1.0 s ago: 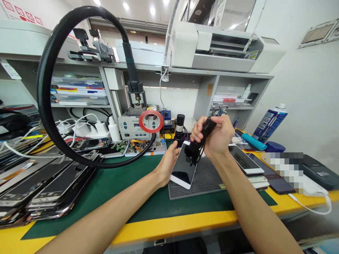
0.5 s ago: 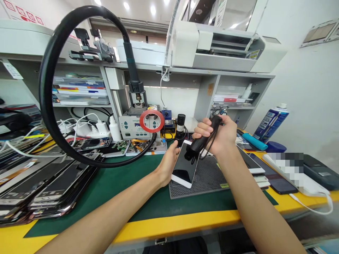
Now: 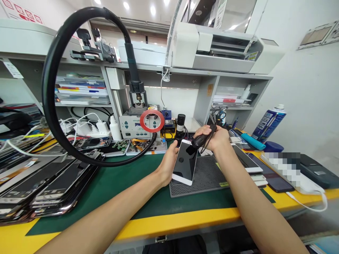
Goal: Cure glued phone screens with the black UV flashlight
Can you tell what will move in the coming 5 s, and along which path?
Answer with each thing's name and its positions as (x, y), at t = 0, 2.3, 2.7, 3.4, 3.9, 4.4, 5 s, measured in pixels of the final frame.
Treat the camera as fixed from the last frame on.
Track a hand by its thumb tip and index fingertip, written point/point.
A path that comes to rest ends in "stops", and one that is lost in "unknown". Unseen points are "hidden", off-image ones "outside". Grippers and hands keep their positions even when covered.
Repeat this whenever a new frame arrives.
black UV flashlight: (203, 138) hidden (202, 138) (193, 135) (199, 129) (200, 128) (201, 133)

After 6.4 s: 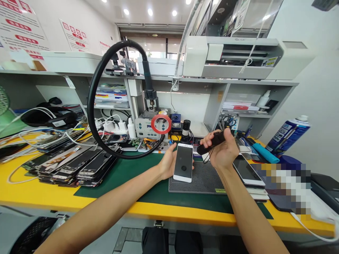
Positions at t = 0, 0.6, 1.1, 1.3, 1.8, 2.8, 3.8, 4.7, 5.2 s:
black UV flashlight: (212, 143) (217, 142) (208, 147) (208, 147) (206, 147) (201, 149) (200, 147) (202, 144) (203, 147)
white phone screen with rounded corners: (184, 162) (175, 160) (126, 179) (124, 178) (119, 171) (118, 168) stops
white phone screen with squarer corners: (246, 169) (246, 169) (246, 169) (246, 169) (246, 169) (246, 169) (246, 169) (246, 174) (252, 151)
left hand: (178, 143)/(191, 151) (188, 157)/(181, 154) (141, 176)/(128, 175) (138, 167)/(127, 169) (130, 178)/(131, 166) unknown
right hand: (225, 129)/(213, 140) (214, 130)/(209, 133) (201, 135)/(201, 139) (202, 135)/(202, 139) (199, 137)/(202, 145) (194, 140)/(195, 141) (193, 141)/(194, 142) (196, 142)/(198, 145) unknown

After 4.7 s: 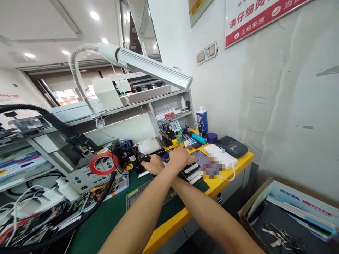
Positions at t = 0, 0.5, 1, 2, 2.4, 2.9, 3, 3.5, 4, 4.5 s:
black UV flashlight: (149, 162) (152, 162) (154, 163) (112, 225) (119, 217) (123, 214) (123, 214) (121, 214) (116, 176) (130, 164)
white phone screen with squarer corners: (188, 164) (179, 147) (119, 189) (130, 189) (133, 190) stops
left hand: (197, 154)/(187, 154) (188, 144)/(176, 142) (120, 182)/(124, 181) (119, 175)/(131, 180) (121, 175)/(142, 182) (123, 175)/(143, 184) (123, 175)/(143, 184) (122, 176)/(140, 182) (123, 177)/(135, 182) (123, 176)/(140, 182)

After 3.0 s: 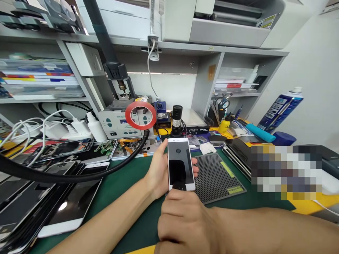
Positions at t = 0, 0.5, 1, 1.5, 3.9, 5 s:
black UV flashlight: (179, 194) (180, 195) (200, 138) (200, 128) hidden hidden
white phone screen with squarer corners: (181, 164) (181, 165) (182, 165) (181, 165) (180, 168) (182, 173)
left hand: (170, 139)/(195, 161) (169, 140)/(195, 157) (170, 141)/(191, 156) (170, 140)/(196, 157) (168, 140)/(188, 144) (170, 145)/(189, 145)
right hand: (152, 248)/(168, 247) (170, 249)/outside (218, 120)/(202, 137) (200, 111)/(200, 119) unknown

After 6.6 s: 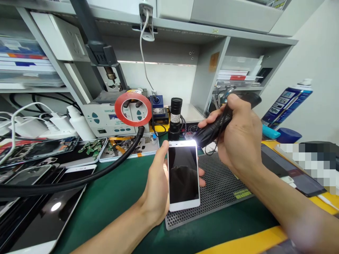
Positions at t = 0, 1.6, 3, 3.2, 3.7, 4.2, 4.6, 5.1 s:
black UV flashlight: (225, 120) hidden (177, 196) (175, 196) (172, 197) (170, 200) stops
white phone screen with squarer corners: (184, 175) (181, 176) hidden (183, 174) (183, 176) (181, 176) (180, 177) (177, 172)
left hand: (168, 139)/(199, 158) (166, 138)/(195, 147) unknown

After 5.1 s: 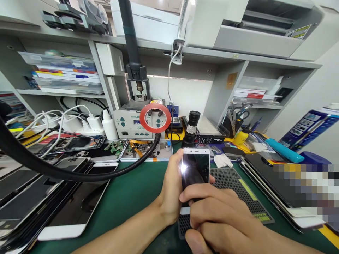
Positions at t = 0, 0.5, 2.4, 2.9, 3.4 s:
black UV flashlight: (193, 205) (187, 210) hidden hidden (200, 206)
white phone screen with squarer corners: (195, 181) (191, 175) (183, 167) (184, 167) (186, 169)
left hand: (179, 148)/(212, 178) (176, 143)/(208, 166) (173, 145)/(192, 152) (173, 143)/(197, 152) (176, 143)/(199, 157)
right hand: (187, 230)/(196, 240) (175, 245)/(195, 241) unknown

